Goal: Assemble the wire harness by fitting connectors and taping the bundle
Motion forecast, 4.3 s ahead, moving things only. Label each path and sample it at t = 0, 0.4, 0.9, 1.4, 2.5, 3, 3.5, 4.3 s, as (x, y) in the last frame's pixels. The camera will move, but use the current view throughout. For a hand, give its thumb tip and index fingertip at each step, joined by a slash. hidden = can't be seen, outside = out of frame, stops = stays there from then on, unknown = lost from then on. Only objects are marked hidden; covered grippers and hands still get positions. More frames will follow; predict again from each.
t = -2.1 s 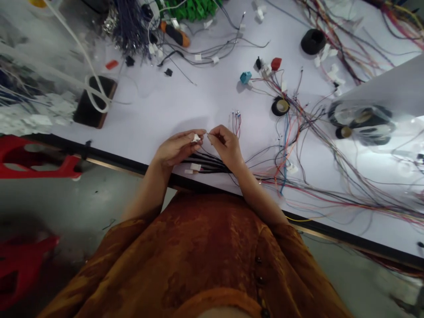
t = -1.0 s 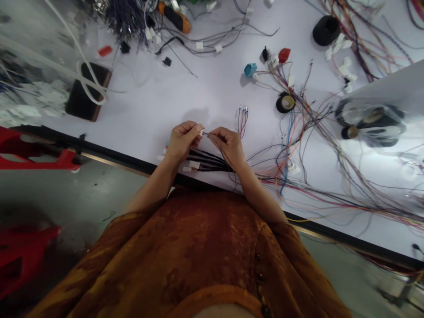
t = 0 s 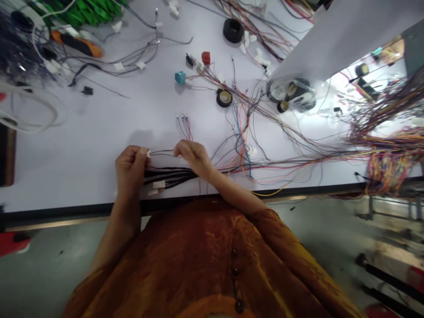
small white connector: (148, 154) (143, 162) hidden hidden hidden hidden (177, 133) (177, 133)
wire harness with black taped branches: (193, 173) (201, 173) (202, 173) (203, 175) (205, 173) stops
wide white connector: (252, 152) (255, 150) (258, 147) (271, 173) hidden (257, 189) stops
wire bundle with teal and red connectors: (200, 72) (200, 72) (200, 72) (200, 72) (200, 72) (200, 72) (194, 84) (206, 112)
left hand: (147, 151)/(148, 156) (142, 159)/(138, 164) (171, 157)/(170, 150) (192, 133)/(192, 134) (240, 143)/(241, 142) (238, 133)/(238, 132) (220, 124)/(218, 124) (213, 141)/(214, 139)
right hand: (178, 145)/(177, 155) (227, 136)/(230, 124) (254, 152)/(256, 144) (263, 174)/(269, 168) (248, 146)/(249, 149) (252, 146)/(248, 147) (251, 142)/(251, 145) (228, 103)/(231, 101)

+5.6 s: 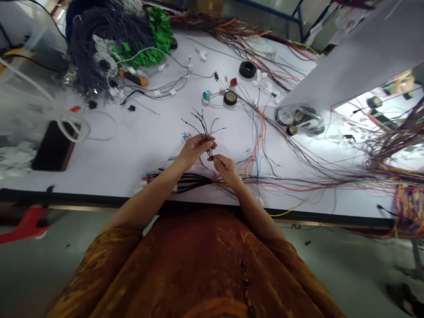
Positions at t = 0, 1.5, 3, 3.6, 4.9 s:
small white connector: (148, 126) (148, 126) hidden (202, 160) (205, 166)
left hand: (214, 142)/(213, 141) (193, 123)/(193, 123) (224, 145)/(221, 148) (220, 136)/(221, 142) (223, 157)/(225, 145)
right hand: (213, 159)/(208, 163) (220, 157)/(218, 158) (234, 149)/(228, 152) (224, 155)/(224, 153) (224, 153)/(225, 157)

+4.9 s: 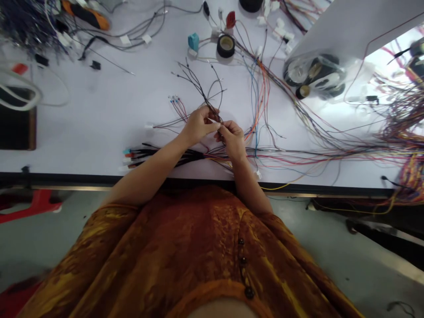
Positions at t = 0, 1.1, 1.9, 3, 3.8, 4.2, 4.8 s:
small white connector: (195, 139) (192, 145) hidden hidden hidden (156, 123) (140, 130)
wire harness with black taped branches: (204, 155) (204, 155) (200, 155) (196, 152) (196, 150) (193, 152) (185, 156)
left hand: (217, 127)/(219, 113) (203, 106)/(196, 115) (157, 131)/(151, 110) (146, 112)/(149, 113) (148, 117)/(156, 119) (155, 123)/(160, 124) (145, 126)/(153, 129)
right hand: (218, 122)/(219, 128) (228, 120)/(232, 119) (165, 119)/(163, 116) (161, 113)/(166, 118) (161, 117)/(165, 123) (163, 123)/(166, 130) (157, 132)/(161, 138)

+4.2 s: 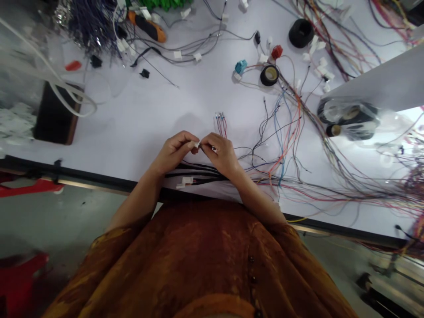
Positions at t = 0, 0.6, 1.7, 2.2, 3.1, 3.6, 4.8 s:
small white connector: (197, 144) (180, 148) (177, 145) (181, 146) (185, 152) (182, 144) (183, 142)
wire harness with black taped branches: (225, 177) (215, 179) (230, 179) (233, 180) (228, 181) (229, 182) (224, 182)
black tape roll with yellowish core: (269, 75) (269, 75) (269, 75) (269, 75) (210, 147) (209, 137) (196, 149)
left hand: (196, 143)/(197, 143) (186, 145)/(189, 147) (189, 144)/(183, 144) (193, 148)/(186, 143) (200, 146)/(197, 146) (186, 142)/(188, 142) (189, 141)/(189, 142)
right hand: (202, 144)/(202, 150) (194, 151)/(193, 154) (297, 183)/(295, 185) (278, 75)/(271, 75) (212, 142)/(212, 132) (209, 129)/(208, 128) (207, 170)/(204, 159)

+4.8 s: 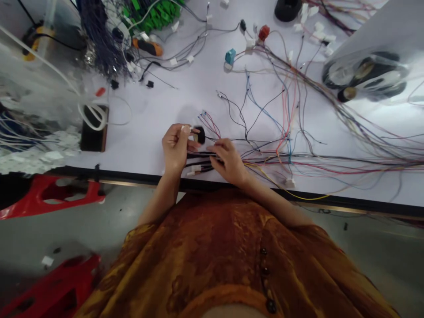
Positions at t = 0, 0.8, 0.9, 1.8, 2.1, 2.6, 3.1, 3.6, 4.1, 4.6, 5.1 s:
small white connector: (185, 129) (190, 127) (188, 128) (201, 143) (192, 122) (185, 121) (221, 156) (218, 172) (220, 174) (197, 155) (192, 116)
wire harness with black taped branches: (229, 162) (230, 159) (230, 160) (239, 158) (237, 157) (234, 150) (238, 160) (236, 159) (236, 157) (236, 158) (237, 155)
black tape roll with yellowish core: (199, 135) (227, 134) (218, 146) (231, 128) (238, 133) (238, 144) (236, 138) (223, 137) (227, 129) (233, 130) (237, 133)
left hand: (190, 125)/(191, 129) (206, 123)/(208, 129) (203, 120)/(207, 128) (215, 136)/(215, 140) (220, 132)/(217, 128) (221, 119)/(221, 127) (232, 142)/(232, 144) (224, 151)/(229, 148) (223, 153)/(229, 150) (222, 141)/(223, 143) (225, 137)/(226, 134)
right hand: (212, 153)/(207, 142) (222, 139)/(220, 128) (218, 150)/(215, 137) (229, 120)/(229, 119) (239, 127)/(237, 125) (235, 147)/(230, 138) (228, 129)/(232, 135) (225, 128)/(227, 129) (226, 116)/(234, 121) (232, 125)/(228, 120) (231, 141)/(232, 124)

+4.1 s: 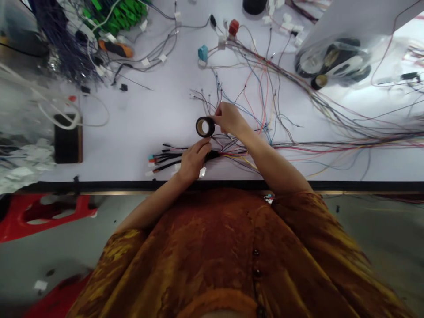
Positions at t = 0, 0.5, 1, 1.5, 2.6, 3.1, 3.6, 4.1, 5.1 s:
small white connector: (203, 172) (176, 155) (167, 116) (172, 106) (157, 123) (165, 111) (162, 124) stops
black tape roll with yellowish core: (205, 126) (212, 126) (217, 129) (216, 135) (290, 121) stops
wide white connector: (274, 168) (274, 168) (274, 168) (274, 168) (274, 168) (274, 168) (274, 168) (291, 144) (158, 102)
left hand: (205, 151)/(212, 147) (202, 139)/(204, 141) (206, 134)/(207, 131) (210, 133)/(208, 136) (198, 129)/(197, 131) (195, 143)/(193, 137) (197, 155)/(202, 140) (211, 149)/(209, 129) (153, 92)/(167, 92)
right hand: (204, 113)/(212, 117) (211, 122)/(207, 117) (213, 138)/(212, 121) (213, 135)/(211, 133) (201, 131)/(204, 136) (203, 131)/(201, 130) (272, 147)/(272, 144) (279, 145)/(279, 137) (206, 144)/(201, 143)

